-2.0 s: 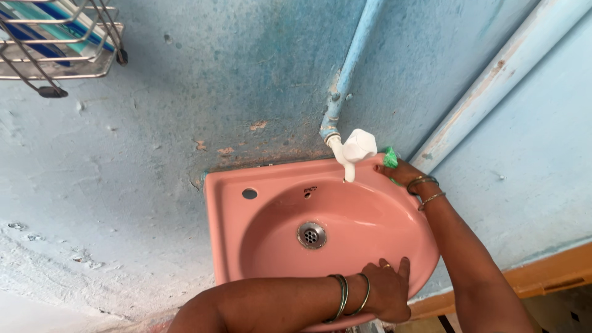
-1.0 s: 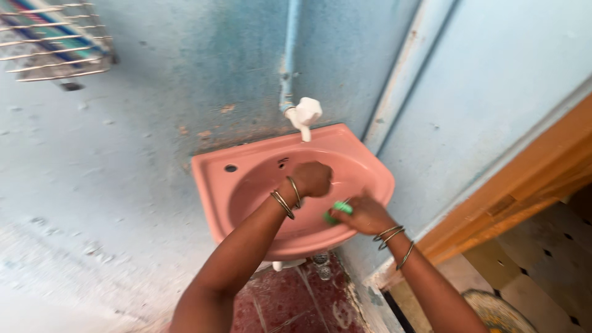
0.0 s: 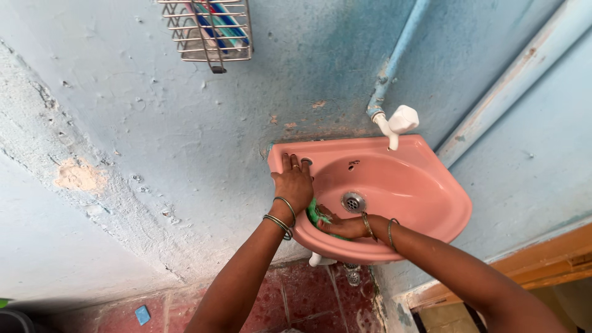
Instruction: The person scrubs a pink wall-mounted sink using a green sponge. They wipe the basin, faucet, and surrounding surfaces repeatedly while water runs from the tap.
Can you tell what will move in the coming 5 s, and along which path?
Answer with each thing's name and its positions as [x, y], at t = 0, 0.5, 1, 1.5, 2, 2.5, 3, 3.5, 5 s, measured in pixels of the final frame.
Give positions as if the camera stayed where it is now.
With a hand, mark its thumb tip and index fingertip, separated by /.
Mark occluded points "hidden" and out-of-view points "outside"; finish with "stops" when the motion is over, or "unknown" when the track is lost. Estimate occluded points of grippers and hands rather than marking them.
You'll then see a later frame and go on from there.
green scrub sponge: [318, 216] [333, 205] [302, 170] [406, 151] [296, 165] [382, 150] [336, 155] [419, 157] [340, 230]
left hand: [310, 177]/[303, 160] [309, 178]/[302, 163] [297, 171]/[276, 146] [288, 175]/[277, 147] [293, 173]/[276, 145] [288, 178]/[277, 147] [286, 174]/[277, 145] [288, 161]/[282, 146] [315, 181]/[309, 157]
right hand: [320, 230]/[314, 216] [322, 213]/[331, 194] [307, 190]/[300, 164] [389, 161]/[395, 144] [297, 174]/[288, 157] [373, 153]/[383, 144] [333, 168]/[330, 145] [411, 172]/[420, 152] [344, 233]/[345, 238]

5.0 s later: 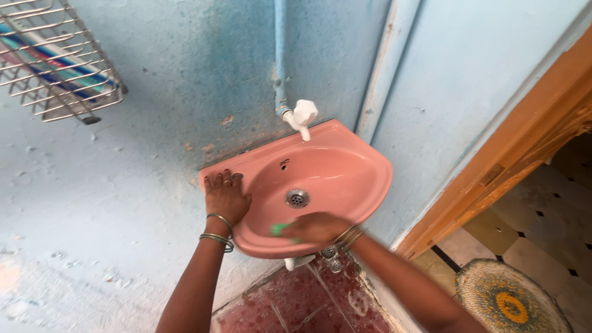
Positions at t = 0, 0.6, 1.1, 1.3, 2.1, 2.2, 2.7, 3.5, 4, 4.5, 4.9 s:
green scrub sponge: [281, 230] [330, 183] [281, 204] [300, 182] [269, 201] [278, 201] [266, 215] [299, 197] [263, 220] [358, 185] [327, 193]
right hand: [283, 232]/[290, 236] [322, 204]/[328, 181] [269, 216]/[281, 195] [282, 191]/[300, 171] [265, 213]/[275, 188] [275, 214]/[281, 190] [266, 222]/[265, 209] [297, 193]/[308, 195] [261, 223]/[276, 220] [362, 189]/[359, 176] [330, 197]/[327, 184]

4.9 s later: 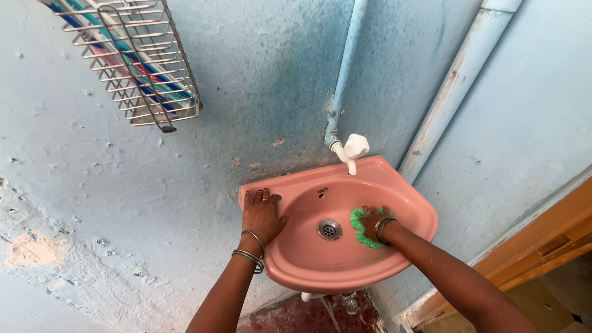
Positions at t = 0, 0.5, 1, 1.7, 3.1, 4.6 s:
green scrub sponge: [363, 227] [381, 182] [275, 194] [401, 197] [422, 216] [392, 263]
left hand: [286, 219]/[274, 196] [288, 216]/[276, 197] [288, 198]/[257, 174] [287, 219]/[269, 189] [358, 290]/[345, 270] [359, 281]/[364, 262]
right hand: [366, 231]/[364, 216] [375, 188]/[384, 169] [273, 219]/[271, 190] [400, 210]/[400, 187] [436, 211]/[425, 205] [401, 267]/[398, 257]

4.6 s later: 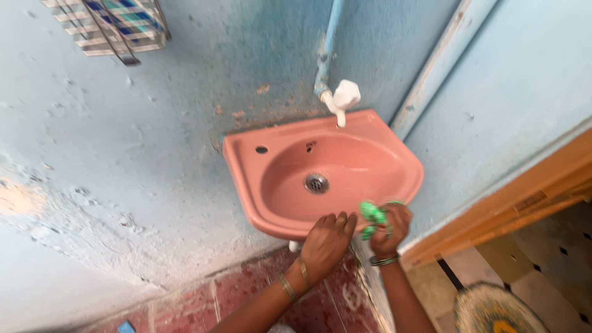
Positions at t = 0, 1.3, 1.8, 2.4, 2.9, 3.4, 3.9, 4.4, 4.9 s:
green scrub sponge: [374, 216] [246, 158] [240, 138] [335, 224] [369, 209] [394, 193] [351, 216] [379, 203] [399, 197]
left hand: [340, 234]/[346, 215] [195, 185]/[215, 175] [205, 209]/[223, 201] [282, 194]/[283, 184] [327, 227]/[323, 225] [327, 235]/[324, 231] [332, 239]/[328, 229] stops
right hand: [383, 221]/[380, 211] [243, 174]/[252, 160] [237, 165]/[246, 142] [324, 225]/[333, 220] [370, 212]/[370, 205] [401, 191]/[390, 187] [355, 218]/[357, 214] [384, 200]/[377, 198] [408, 195]/[399, 194]

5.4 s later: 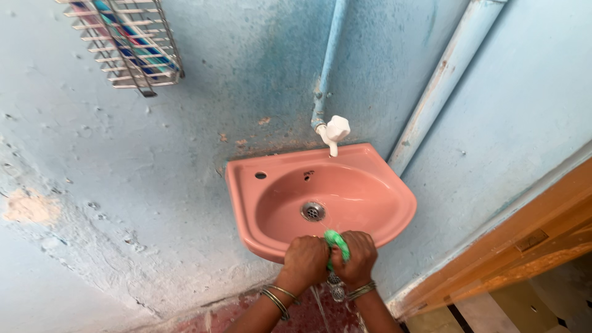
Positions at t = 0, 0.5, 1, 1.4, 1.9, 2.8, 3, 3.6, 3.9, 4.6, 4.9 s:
green scrub sponge: [336, 243] [350, 242] [380, 229] [341, 247] [335, 244] [354, 241] [373, 234] [409, 216] [395, 237] [393, 236] [391, 245]
left hand: [320, 265]/[317, 258] [322, 261]/[320, 256] [320, 258]/[317, 257] [316, 259]/[316, 253] [314, 262]/[317, 251] [311, 266]/[313, 254] [323, 269]/[320, 250] [362, 269]/[351, 246] [366, 272]/[355, 241] [365, 269]/[359, 242] [360, 268]/[364, 250]
right hand: [337, 245]/[339, 241] [350, 240]/[352, 237] [383, 227]/[382, 223] [342, 248]/[344, 240] [336, 244]/[340, 238] [356, 241]/[359, 235] [377, 232]/[376, 228] [421, 216]/[410, 211] [403, 239]/[398, 229] [396, 242]/[392, 231] [392, 248]/[388, 237]

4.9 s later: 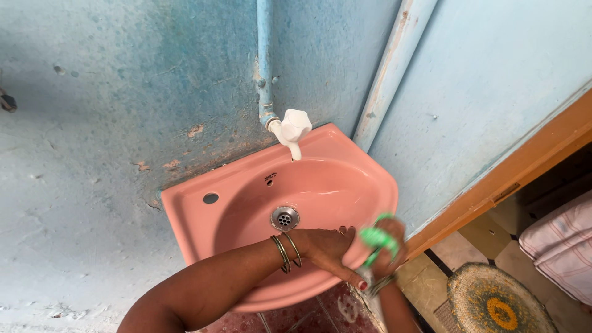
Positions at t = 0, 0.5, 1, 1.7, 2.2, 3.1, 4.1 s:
green scrub sponge: [379, 240] [363, 259] [390, 201] [356, 227] [293, 258] [335, 145] [334, 138]
left hand: [358, 290]/[351, 253] [344, 264]/[346, 234] [291, 188]/[298, 168] [280, 191]/[294, 163] [274, 185]/[297, 165] [274, 175]/[286, 154] [188, 199]/[183, 197]
right hand: [383, 247]/[374, 230] [369, 269]/[361, 252] [400, 199]/[389, 190] [345, 224]/[345, 221] [294, 271]/[287, 248] [321, 160]/[331, 138] [298, 147]/[325, 128]

